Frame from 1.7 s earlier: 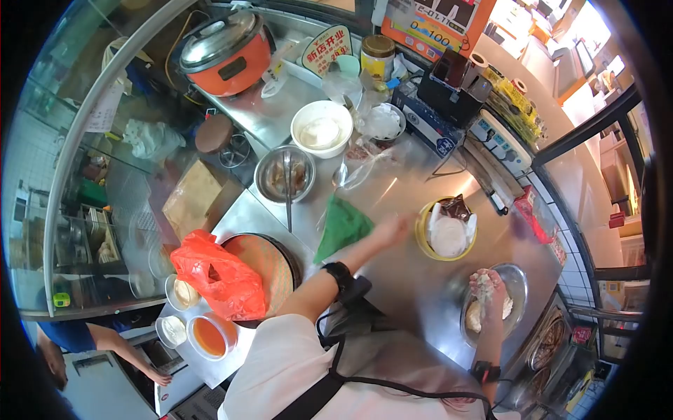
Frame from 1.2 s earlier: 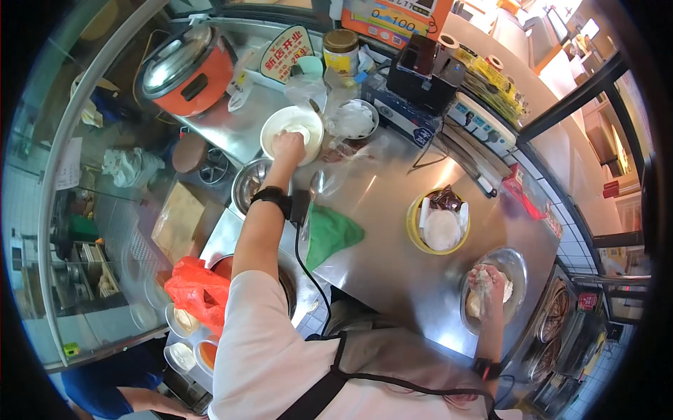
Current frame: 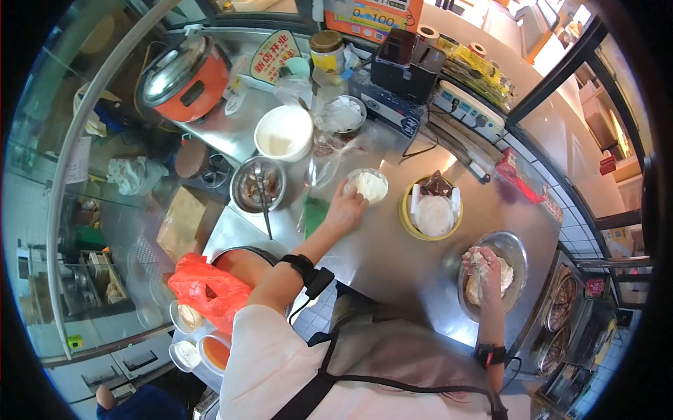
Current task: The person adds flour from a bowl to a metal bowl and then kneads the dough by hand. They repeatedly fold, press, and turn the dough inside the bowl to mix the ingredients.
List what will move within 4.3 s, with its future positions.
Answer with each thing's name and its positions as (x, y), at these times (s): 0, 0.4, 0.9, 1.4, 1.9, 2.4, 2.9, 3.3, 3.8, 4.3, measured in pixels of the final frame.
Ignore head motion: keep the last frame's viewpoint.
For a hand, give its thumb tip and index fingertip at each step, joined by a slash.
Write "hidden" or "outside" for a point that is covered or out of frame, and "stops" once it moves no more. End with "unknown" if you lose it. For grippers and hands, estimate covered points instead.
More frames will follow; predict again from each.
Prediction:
yellow bowl holding white and brown packets: (431, 208) (431, 208) (431, 208) (431, 208) (431, 208) (431, 208) (463, 200) (467, 183) stops
small clear bowl of white powder: (367, 186) (422, 203) stops
large white flour bowl: (284, 133) (284, 133) (285, 135) (297, 145) (343, 161) (367, 176) (371, 176) (367, 179) (368, 194) (388, 230)
left hand: (359, 207)/(361, 206) (357, 194)/(361, 185) (297, 132)/(292, 121) (309, 152)/(308, 149) (358, 171)/(355, 165) (381, 185)/(380, 179) (384, 181)/(384, 179) (383, 184)/(379, 183) (387, 202)/(385, 199) (399, 232)/(398, 226)
right hand: (476, 255)/(474, 252) (471, 254)/(468, 252) (464, 251)/(462, 250) (458, 247)/(455, 247) (456, 253)/(453, 252) (459, 263)/(454, 262) (442, 242)/(449, 233) (397, 270)/(394, 254) (416, 256)/(414, 248) (506, 284)/(503, 276)

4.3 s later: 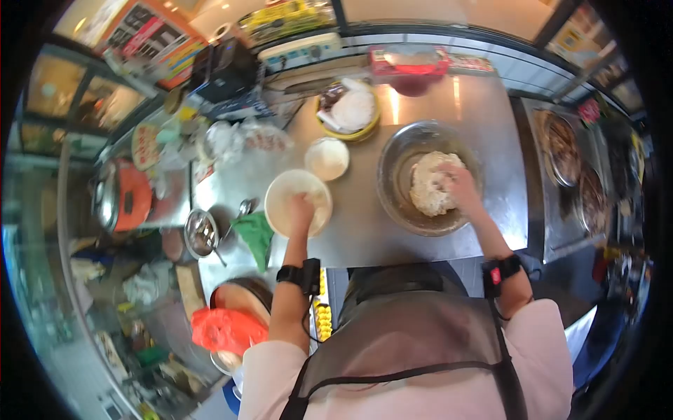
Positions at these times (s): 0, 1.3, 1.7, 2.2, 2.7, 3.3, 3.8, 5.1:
left hand: (307, 199)/(306, 194) (433, 151)/(429, 137) (424, 163)/(430, 161) (439, 145)/(440, 150) (429, 158)/(409, 154) (418, 156)/(407, 160) (410, 155)/(420, 151) (401, 150)/(407, 141)
right hand: (442, 178)/(434, 172) (446, 159)/(429, 158) (431, 130)/(418, 135) (443, 158)/(428, 149) (433, 128)/(411, 126) (424, 143)/(411, 147) (428, 152)/(407, 152) (405, 156)/(400, 148)

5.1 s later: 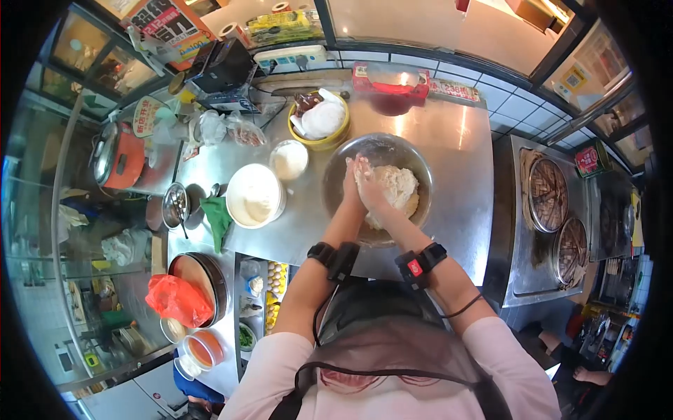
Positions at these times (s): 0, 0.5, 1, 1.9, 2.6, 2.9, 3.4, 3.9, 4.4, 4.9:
left hand: (352, 162)/(364, 155) (367, 171)/(371, 175) (364, 157)/(370, 152) (377, 150)/(374, 143) (381, 159)/(381, 146) (372, 159)/(368, 150) (358, 161)/(374, 163) (271, 183)/(275, 177) (304, 171)/(312, 167) (398, 162)/(390, 146)
right hand: (356, 169)/(356, 161) (366, 179)/(368, 175) (372, 175)/(371, 163) (401, 168)/(380, 163) (401, 153)/(376, 151) (431, 163)/(393, 160) (378, 174)/(377, 166) (378, 175)/(376, 172) (361, 183)/(359, 178) (386, 164)/(375, 160)

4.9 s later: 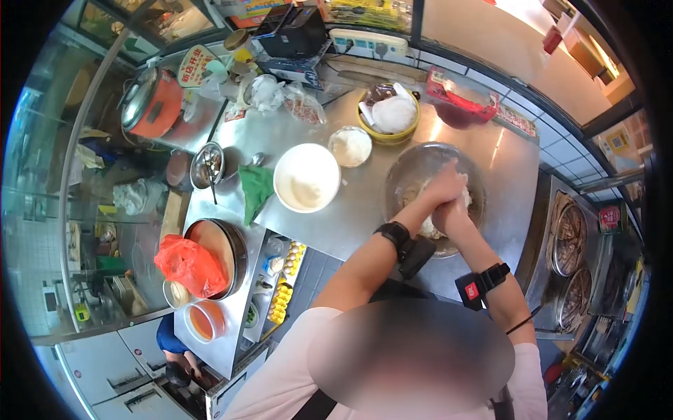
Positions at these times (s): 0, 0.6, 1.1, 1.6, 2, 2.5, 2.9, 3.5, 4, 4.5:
left hand: (461, 178)/(455, 159) (448, 202)/(447, 194) (465, 172)/(454, 180) (443, 171)/(447, 170) (431, 176)/(439, 167) (434, 177)/(449, 177) (441, 173)/(454, 177) (437, 162)/(443, 172) (426, 185)/(430, 184) (424, 174)/(436, 164)
right hand: (453, 177)/(442, 170) (425, 201)/(417, 194) (454, 185)/(447, 175) (444, 210)/(439, 201) (435, 190)/(432, 174) (433, 195)/(440, 177) (441, 199)/(450, 178) (461, 203)/(471, 172) (472, 263)/(474, 258) (451, 215)/(441, 203)

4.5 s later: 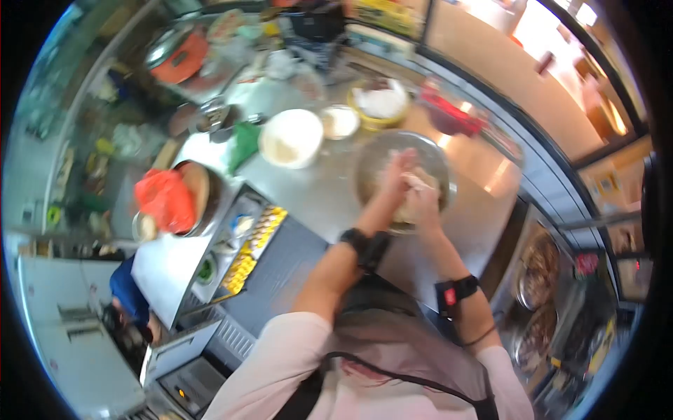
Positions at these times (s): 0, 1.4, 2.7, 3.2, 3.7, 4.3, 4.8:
left hand: (395, 152)/(410, 149) (425, 169)/(423, 174) (418, 183)/(417, 174) (401, 171)/(401, 170) (412, 168)/(415, 172) (428, 165)/(427, 168) (407, 157)/(415, 164)
right hand: (411, 190)/(405, 178) (433, 150)/(402, 159) (407, 157)/(417, 149) (410, 190)/(409, 175) (410, 181)/(402, 173) (422, 183)/(419, 175) (421, 175)/(427, 163)

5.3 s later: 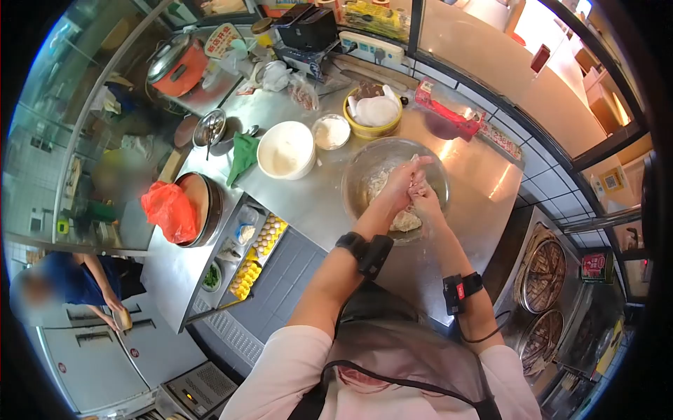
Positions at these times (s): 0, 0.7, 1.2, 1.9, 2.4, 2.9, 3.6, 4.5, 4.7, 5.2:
left hand: (416, 159)/(429, 161) (392, 168)/(406, 169) (384, 158)/(392, 157) (378, 149)/(389, 154) (410, 178)/(406, 166) (393, 147)/(401, 153) (391, 163)/(390, 163) (388, 165)/(402, 166) (388, 164)/(403, 163) (377, 156)/(393, 158)
right hand: (408, 187)/(406, 185) (398, 165)/(397, 170) (398, 159)/(384, 162) (399, 170)/(382, 163) (418, 148)/(404, 157) (422, 161)/(389, 161) (401, 147)/(390, 150) (421, 162)/(395, 158) (407, 157)/(399, 154) (368, 170)/(378, 157)

